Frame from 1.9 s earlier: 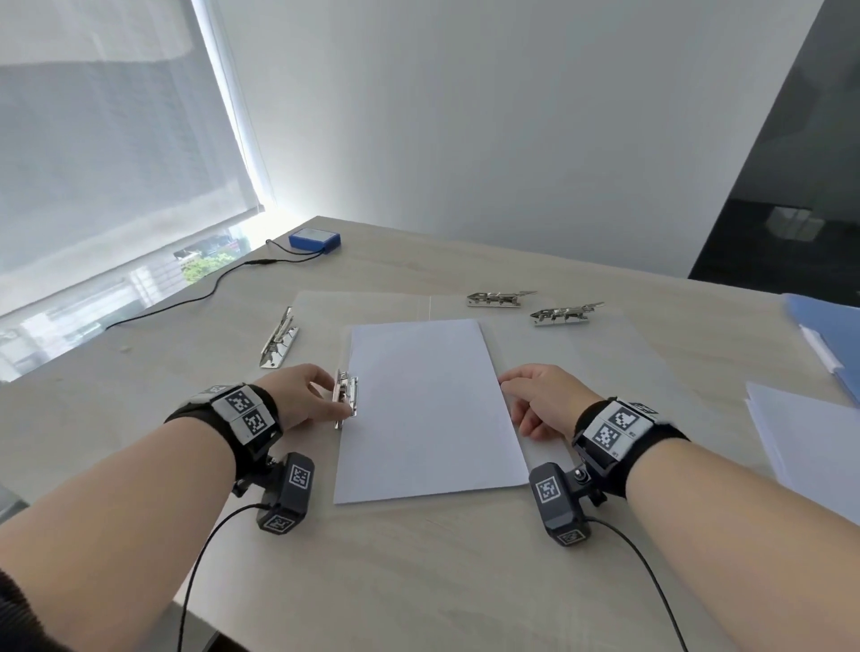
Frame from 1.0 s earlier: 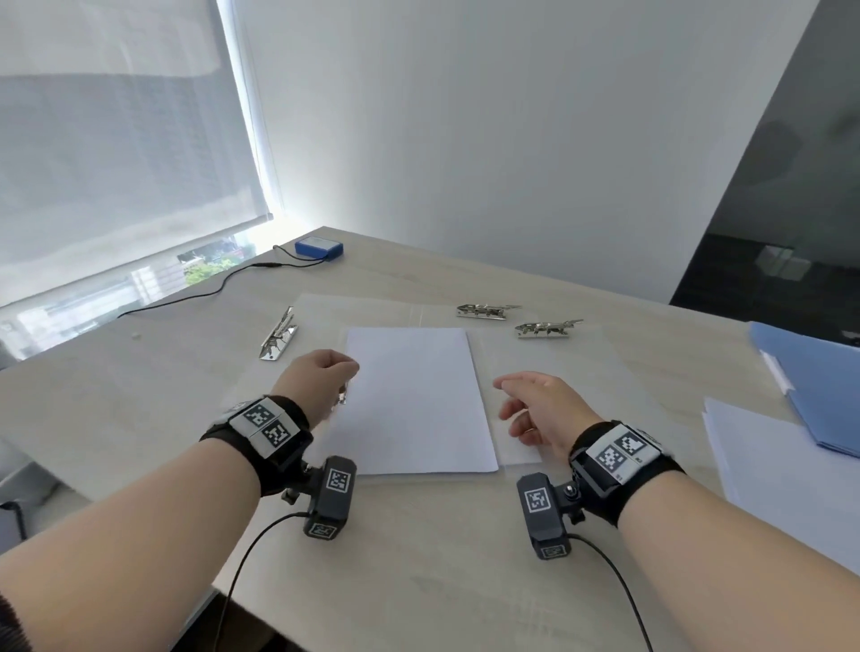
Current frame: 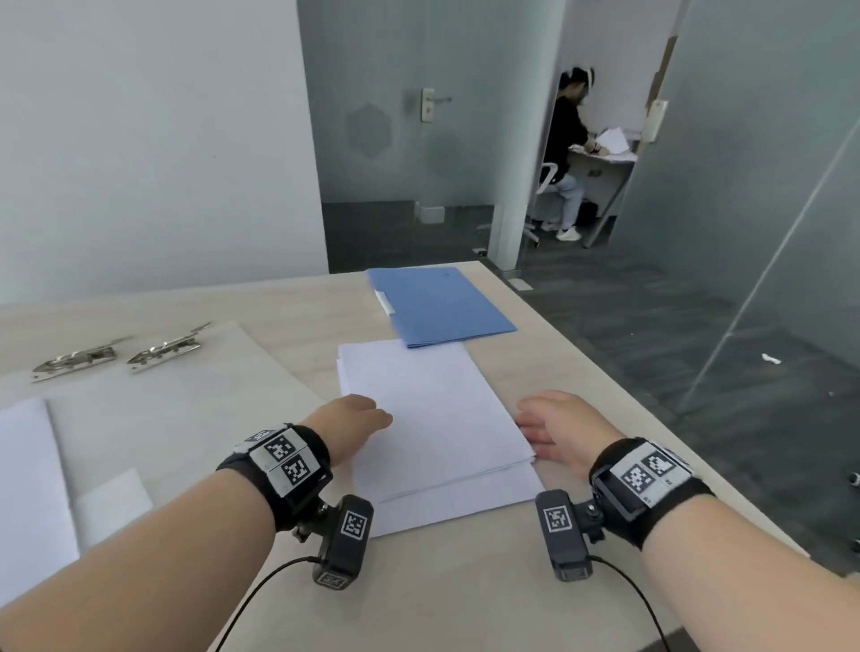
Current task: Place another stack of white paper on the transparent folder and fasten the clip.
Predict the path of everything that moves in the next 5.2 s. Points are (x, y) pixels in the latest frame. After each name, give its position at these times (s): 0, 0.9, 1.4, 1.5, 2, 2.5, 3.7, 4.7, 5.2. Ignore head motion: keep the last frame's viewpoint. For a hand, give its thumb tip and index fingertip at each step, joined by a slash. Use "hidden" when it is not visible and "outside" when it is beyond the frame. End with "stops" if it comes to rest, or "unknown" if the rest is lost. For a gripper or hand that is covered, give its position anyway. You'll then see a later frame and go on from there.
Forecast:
stack of white paper: (433, 414) (432, 415) (414, 397) (415, 383) (442, 349) (454, 346) (231, 490) stops
left hand: (388, 412)/(375, 400) (347, 418)/(346, 411) (334, 437)/(350, 423) (329, 415)/(342, 407) (355, 403)/(373, 377) (304, 415)/(321, 397) (98, 500)/(123, 494) (124, 471)/(132, 477) (108, 450)/(129, 449)
right hand: (524, 408)/(518, 410) (506, 420)/(495, 425) (487, 442)/(463, 425) (480, 423)/(462, 405) (484, 405)/(470, 387) (484, 396)/(474, 380) (303, 438)/(295, 448) (305, 430)/(301, 443) (315, 416)/(313, 428)

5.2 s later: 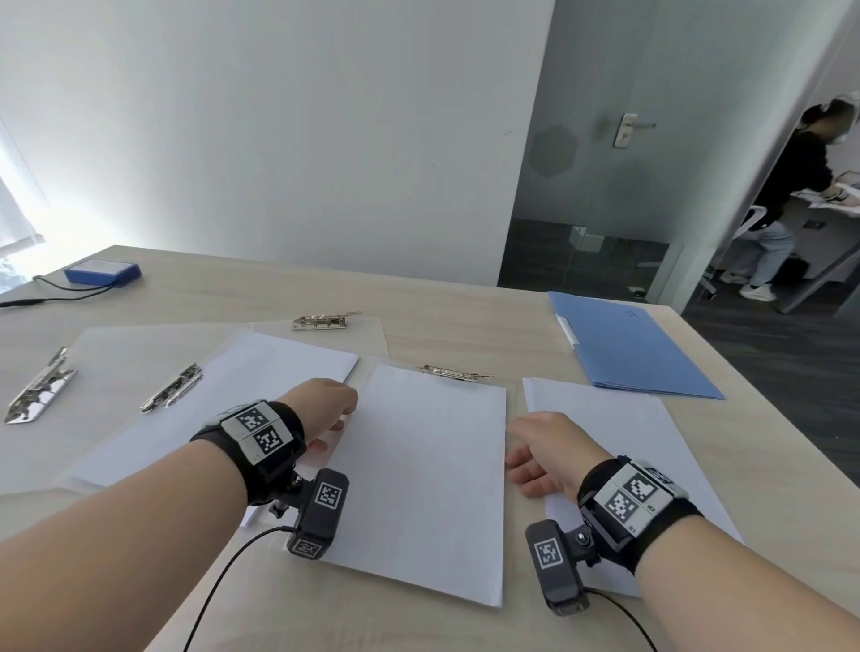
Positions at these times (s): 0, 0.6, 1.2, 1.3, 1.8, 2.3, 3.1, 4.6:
transparent clip folder: (331, 417) (331, 417) (331, 417) (331, 417) (331, 417) (331, 417) (335, 420) (411, 376)
stack of white paper: (226, 395) (226, 395) (226, 395) (226, 395) (226, 395) (226, 395) (226, 395) (331, 357)
stack of white paper: (423, 473) (421, 473) (421, 476) (419, 475) (418, 476) (416, 479) (416, 479) (506, 383)
left hand: (348, 403)/(357, 406) (347, 409)/(357, 399) (344, 408)/(356, 398) (342, 408)/(357, 397) (342, 407)/(356, 398) (344, 413)/(360, 403) (344, 417)/(358, 411) (371, 379)/(388, 388)
right hand: (512, 428)/(503, 438) (501, 376)/(501, 376) (429, 366)/(428, 334) (433, 369)/(423, 337) (425, 389)/(413, 357) (480, 384)/(485, 367) (506, 411)/(503, 419) (563, 431)/(551, 407)

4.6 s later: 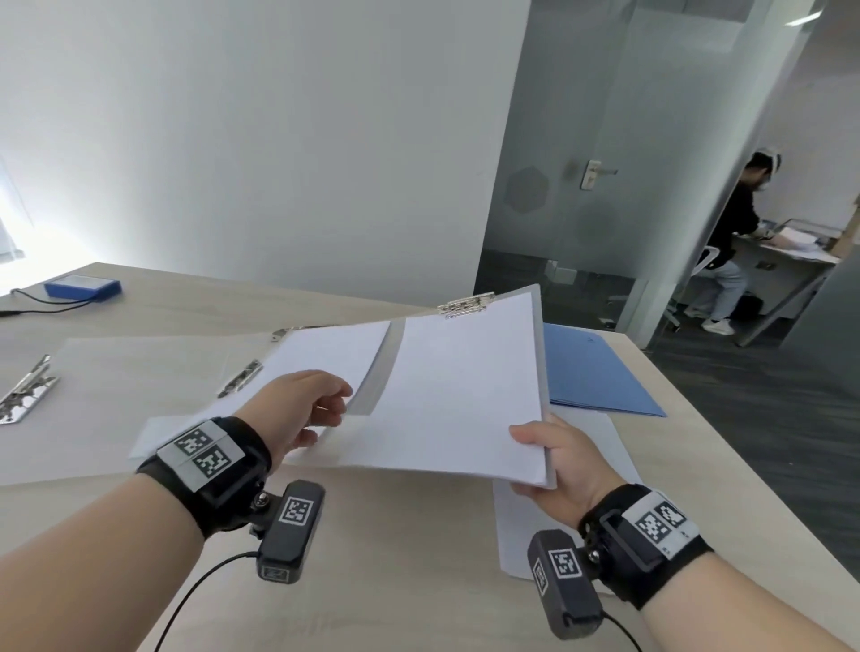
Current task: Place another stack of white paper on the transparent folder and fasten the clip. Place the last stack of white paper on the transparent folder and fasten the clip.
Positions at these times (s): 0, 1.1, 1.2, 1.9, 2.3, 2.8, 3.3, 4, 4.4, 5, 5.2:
transparent clip folder: (372, 383) (573, 402) (576, 407) (632, 411) (628, 381) (622, 352) (601, 353) stops
stack of white paper: (302, 370) (502, 377) (514, 364) (632, 405) (622, 376) (614, 348) (595, 351) stops
stack of white paper: (460, 393) (644, 435) (647, 441) (603, 426) (598, 398) (595, 364) hidden hidden hidden hidden hidden
stack of white paper: (558, 504) (558, 504) (558, 504) (558, 504) (558, 504) (558, 504) (558, 504) (558, 504) (589, 484) (586, 503) (586, 493)
left hand: (336, 386)/(351, 394) (493, 415)/(488, 419) (498, 418)/(498, 412) (528, 409)/(526, 424) (543, 385)/(550, 395) (562, 349)/(565, 361) (554, 354)/(552, 373) (490, 430)/(500, 433) (480, 433)/(484, 433) (486, 450)/(491, 461) (490, 456)/(492, 463)
right hand: (507, 435)/(497, 414) (702, 489)/(703, 480) (704, 490)/(699, 478) (674, 458)/(651, 435) (690, 445)/(671, 455) (688, 456)/(672, 457) (685, 458)/(672, 460) (669, 461)/(657, 463) (657, 460)/(643, 462) (630, 492)/(619, 487) (641, 495)/(636, 494)

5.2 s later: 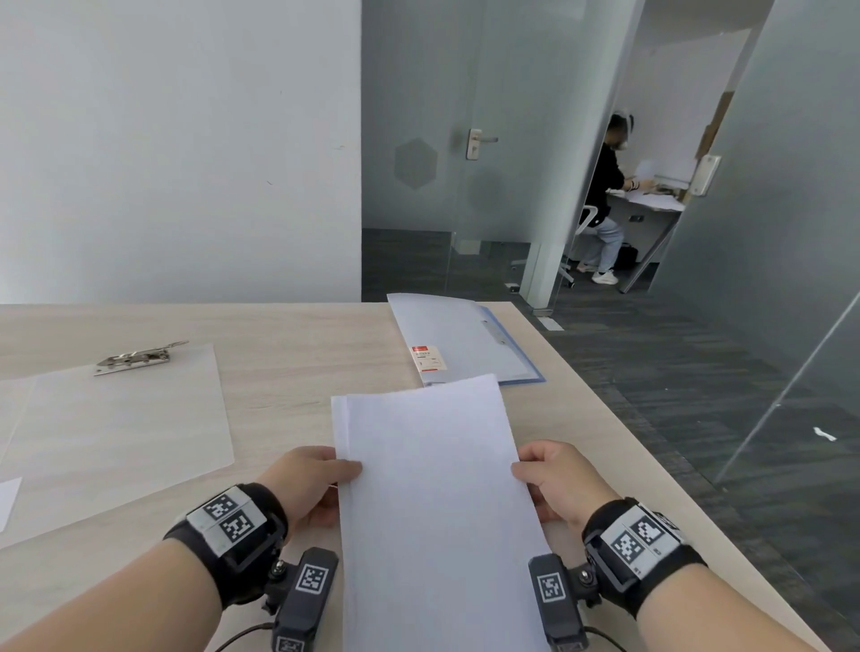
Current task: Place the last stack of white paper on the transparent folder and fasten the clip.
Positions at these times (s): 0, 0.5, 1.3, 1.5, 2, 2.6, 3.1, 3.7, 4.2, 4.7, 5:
transparent clip folder: (107, 430) (107, 430) (107, 430) (107, 430) (107, 430) (107, 430) (107, 430) (107, 430) (107, 430) outside outside
stack of white paper: (437, 504) (478, 479) (453, 488) (451, 496) (452, 510) (476, 457) (474, 386) (487, 400) (402, 393) (280, 389) (201, 388)
left hand: (356, 470)/(362, 476) (338, 440)/(331, 427) (385, 430)/(386, 439) (368, 432)/(380, 442) (378, 448)/(373, 457) (366, 404)/(360, 400) (393, 372)/(403, 373) (406, 410)/(424, 411) (239, 392)/(237, 408) (13, 520)/(16, 483) (83, 539)/(100, 533)
right hand: (515, 474)/(509, 476) (545, 440)/(535, 435) (516, 437)/(507, 437) (517, 449)/(508, 448) (521, 460)/(515, 459) (547, 418)/(534, 409) (547, 385)/(536, 372) (522, 433)/(511, 420) (448, 420)/(434, 415) (310, 409)/(295, 406) (222, 410)/(209, 409)

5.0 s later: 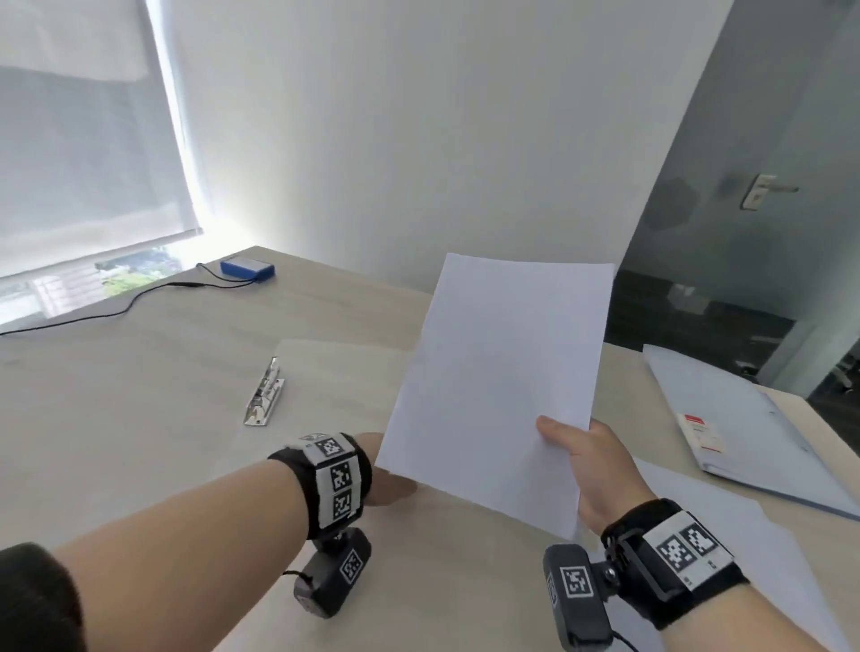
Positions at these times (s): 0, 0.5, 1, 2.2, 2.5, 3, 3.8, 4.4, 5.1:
transparent clip folder: (363, 410) (408, 420) (439, 416) stops
stack of white paper: (504, 387) (398, 409) (363, 426) (359, 438) (358, 435) (359, 435) (356, 434) (359, 432) (333, 423)
left hand: (417, 477)/(415, 475) (250, 427)/(273, 404) (244, 435)/(259, 411) (259, 430)/(270, 412) (266, 408)/(266, 413) (268, 355)/(288, 375) (271, 434)/(270, 419) (270, 428)/(268, 408) (621, 548)/(617, 537)
right hand: (542, 419)/(528, 413) (432, 428)/(426, 430) (396, 437)/(392, 438) (426, 443)/(412, 435) (424, 444)/(409, 432) (425, 442)/(410, 430) (425, 442)/(409, 431) (425, 436)/(416, 429) (758, 535)/(741, 533)

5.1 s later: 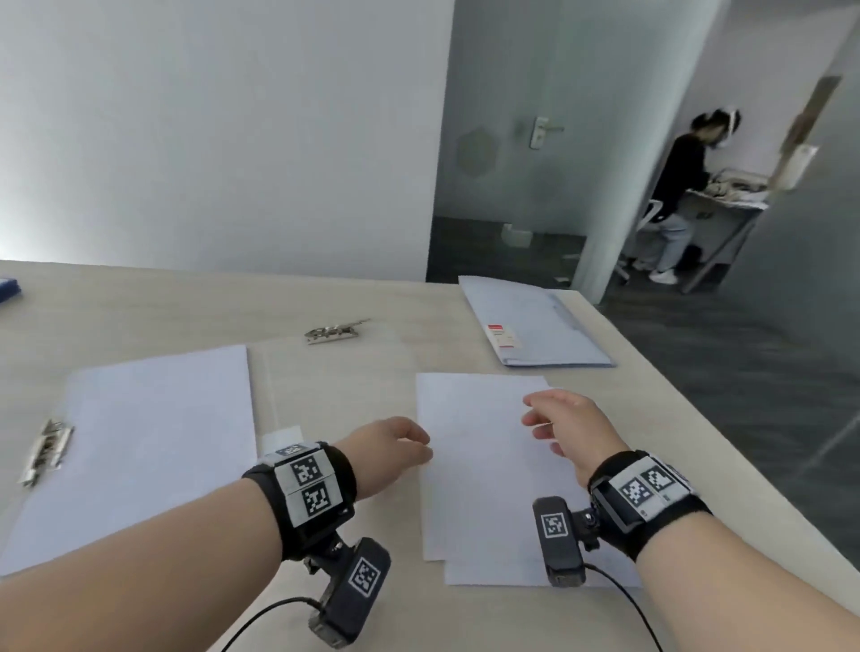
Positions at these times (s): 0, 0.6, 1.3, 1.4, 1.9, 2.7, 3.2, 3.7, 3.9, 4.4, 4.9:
transparent clip folder: (269, 410) (269, 410) (269, 410) (269, 410) (269, 410) (277, 393) (251, 422) stops
stack of white paper: (497, 477) (691, 543) (827, 474) outside (821, 445) (531, 381) (371, 419) (341, 443) stops
left hand: (430, 447)/(431, 440) (685, 540)/(675, 523) (712, 421)/(708, 419) (720, 387)/(732, 388) (686, 426)/(700, 410) (378, 402)/(372, 402) (289, 423)/(300, 426) (260, 438)/(266, 436) (262, 430)/(269, 434) (271, 419)/(274, 431) (273, 413)/(271, 425)
right hand: (531, 399)/(523, 402) (813, 547)/(828, 546) outside outside (857, 506)/(838, 483) (572, 396)/(562, 394) (419, 414)/(412, 419) (416, 426)/(415, 427) (421, 415)/(414, 418) (420, 407)/(410, 410) (420, 405)/(410, 404)

